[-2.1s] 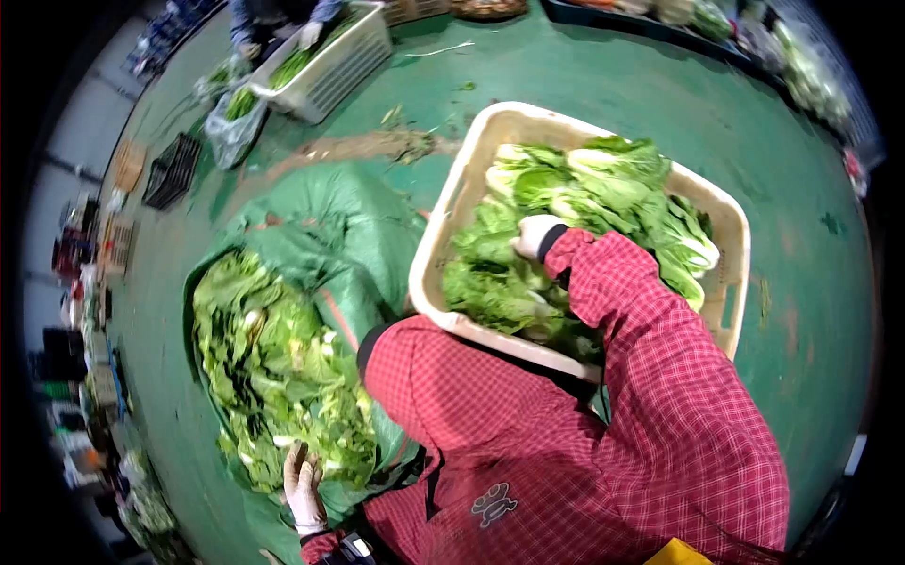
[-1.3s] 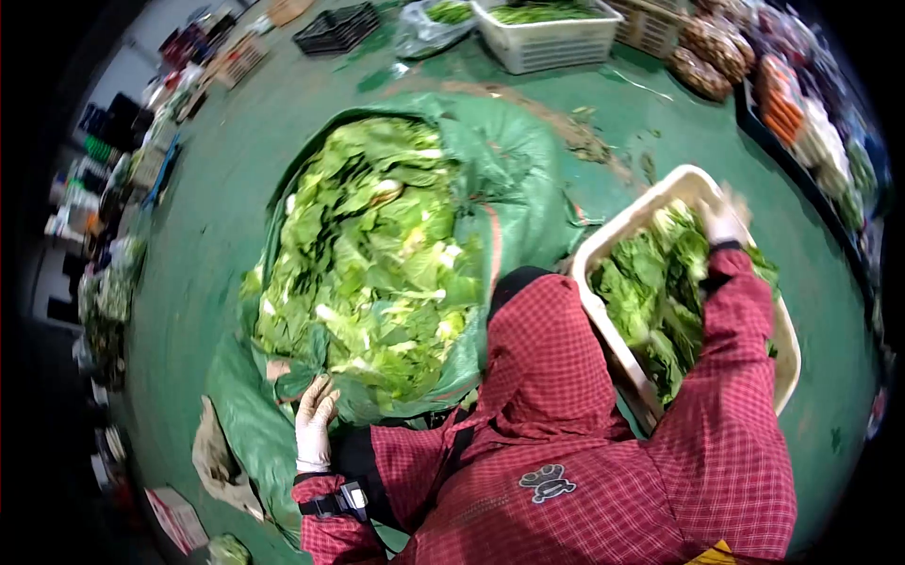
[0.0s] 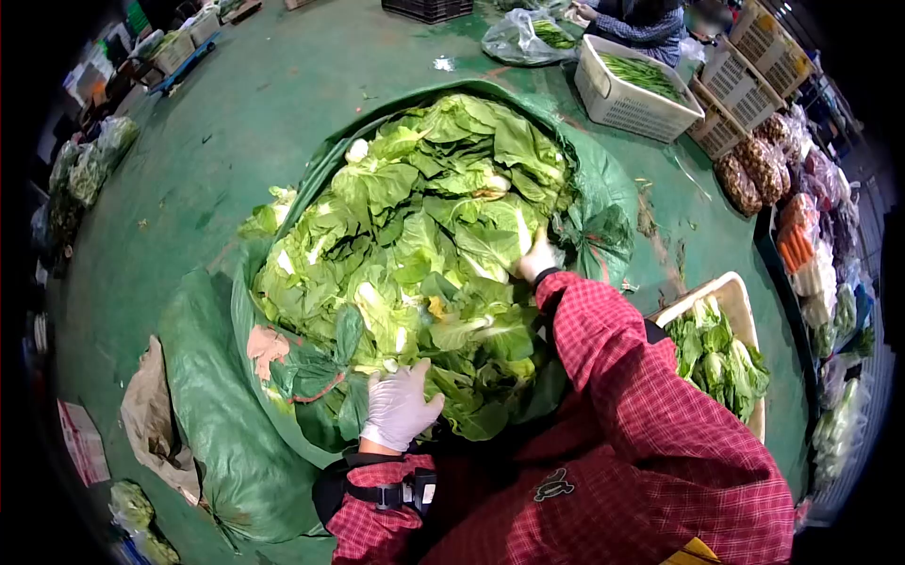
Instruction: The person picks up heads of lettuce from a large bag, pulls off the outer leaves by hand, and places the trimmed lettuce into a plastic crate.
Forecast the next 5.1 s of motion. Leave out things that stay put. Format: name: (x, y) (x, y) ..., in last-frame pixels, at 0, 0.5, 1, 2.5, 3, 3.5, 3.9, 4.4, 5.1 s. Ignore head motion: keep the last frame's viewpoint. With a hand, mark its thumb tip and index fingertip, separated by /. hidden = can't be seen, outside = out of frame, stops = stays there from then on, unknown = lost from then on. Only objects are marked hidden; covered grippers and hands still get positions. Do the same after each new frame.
head of lettuce: (495, 236) (517, 223) (417, 289) (435, 332) (398, 357) (467, 371) (503, 397) (451, 393) (472, 416)
head of lettuce: hidden hidden hidden (485, 257) (482, 236) (473, 222) (465, 335) (409, 339) (457, 366)
left hand: (439, 397)/(422, 362) (450, 383)/(434, 349) (417, 359)/(432, 322) (498, 406)/(466, 332) (422, 365)/(372, 325) (475, 391)/(471, 342) (488, 411)/(476, 397) (428, 383)/(373, 374) (465, 429)/(448, 384)
right hand: (511, 264)/(542, 226) (538, 240)/(548, 220) (483, 343)/(468, 350) (502, 339)/(474, 311) (471, 292)/(504, 247) (514, 254)/(496, 252) (523, 363)/(460, 310) (537, 302)/(507, 241) (534, 343)/(470, 332)

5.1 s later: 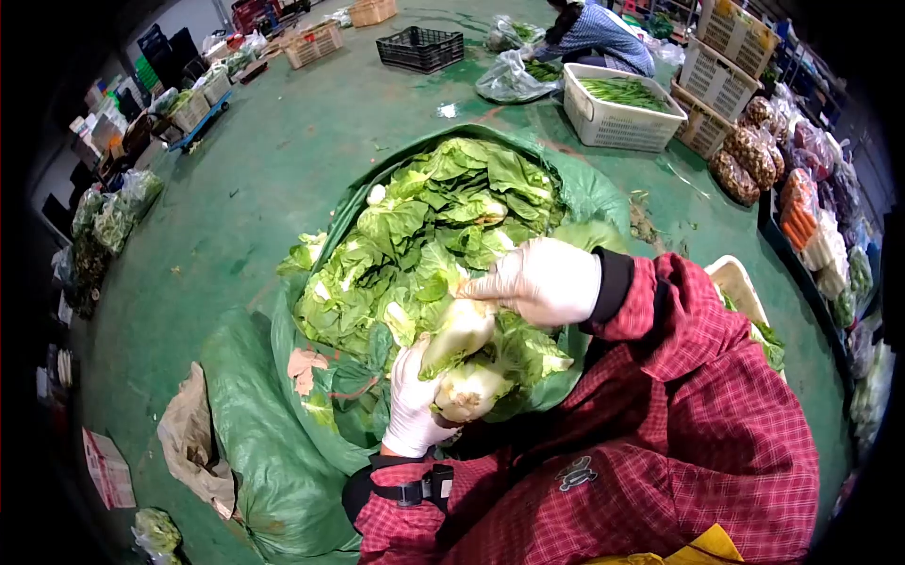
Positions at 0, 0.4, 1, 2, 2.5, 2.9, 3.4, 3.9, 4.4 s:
head of lettuce: (481, 384) (512, 414) (615, 441) (676, 357) hidden hidden hidden hidden hidden
head of lettuce: (457, 325) (505, 355) (618, 387) (695, 326) hidden hidden hidden hidden hidden
head of lettuce: hidden hidden hidden hidden (412, 331) (412, 331) (406, 347) (413, 348) (482, 322)
left hand: (473, 391)/(454, 346) (473, 384)/(475, 360) (633, 392)/(537, 311) (544, 338)/(509, 288) (418, 437)/(407, 380) (395, 446)/(399, 436) (443, 462)/(444, 450) (437, 446)/(415, 432) (487, 378)/(451, 333)
right hand: (510, 298)/(460, 290) (536, 378)/(484, 306) (639, 474)/(631, 355) (696, 332)/(709, 308) (663, 269)/(654, 227) (502, 403)/(474, 381) (412, 351)/(393, 328) (440, 367)/(433, 336) (524, 303)/(503, 287)

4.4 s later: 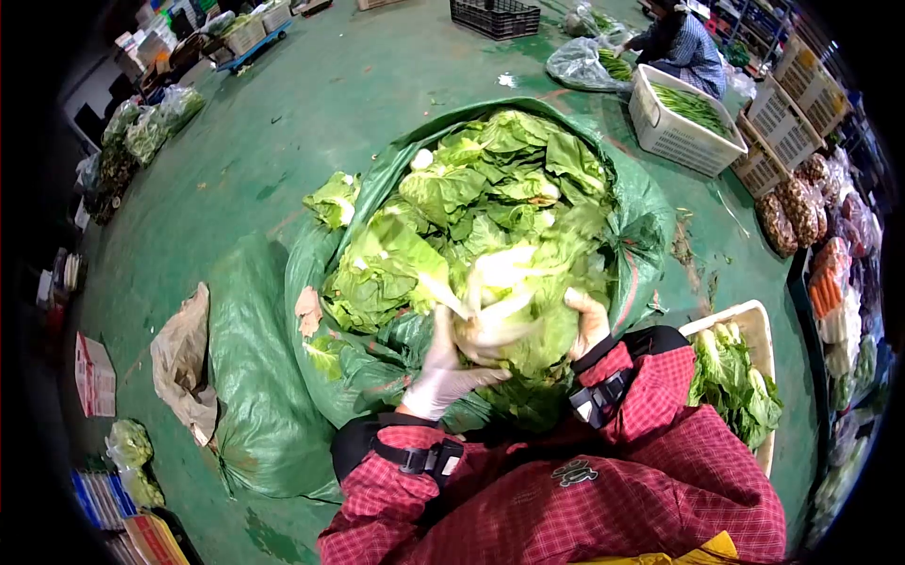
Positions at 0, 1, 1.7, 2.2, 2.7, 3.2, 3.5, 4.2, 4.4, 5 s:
head of lettuce: (512, 304) (564, 330) (548, 380) (522, 361) (465, 356) (518, 423) (538, 474) (660, 413) (811, 374) (715, 358)
head of lettuce: hidden (485, 275) (485, 275) (485, 275) (493, 273) (529, 356) (562, 385) (763, 364) (834, 343) (735, 340)
left hand: (508, 366)/(483, 311) (479, 316)/(444, 273) (523, 376)/(538, 358) (507, 398)/(488, 305) (483, 351)/(468, 311) (536, 438)/(556, 380) (557, 466)/(546, 371) (744, 392)/(739, 290) (770, 366)/(740, 263) (429, 340)/(407, 309)
right hand: (563, 296)/(545, 275) (625, 323)/(569, 256) (598, 274)/(590, 264) (522, 364)/(501, 288) (496, 286)/(524, 248) (532, 378)/(550, 355) (588, 415)/(599, 381) (752, 435)/(758, 335) (811, 387)/(833, 345) (735, 346)/(736, 329)

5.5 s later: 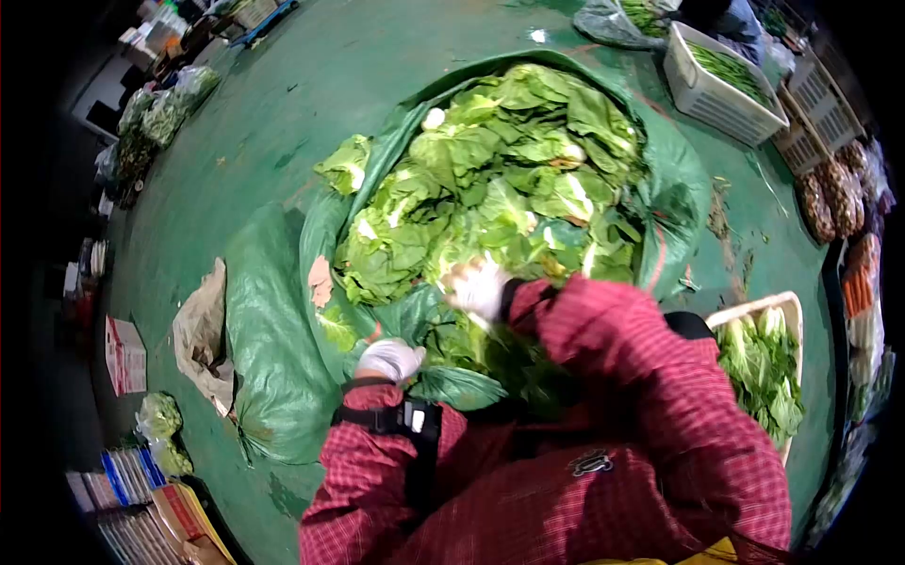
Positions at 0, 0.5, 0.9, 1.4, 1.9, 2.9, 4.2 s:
head of lettuce: (460, 275) (432, 255) (456, 319) (463, 322) (525, 407) (494, 393) (504, 404)
left hand: (424, 351)/(402, 363) (421, 311)/(396, 277) (476, 343)/(461, 275) (492, 342)/(456, 275) (466, 309)/(480, 296) (489, 433)/(527, 386) (503, 433)/(522, 386)
right hand: (460, 301)/(449, 295) (465, 281)/(428, 255) (493, 305)/(480, 271) (482, 383)/(480, 258) (581, 375)/(510, 326) (440, 337)/(427, 316) (489, 273)/(502, 248)

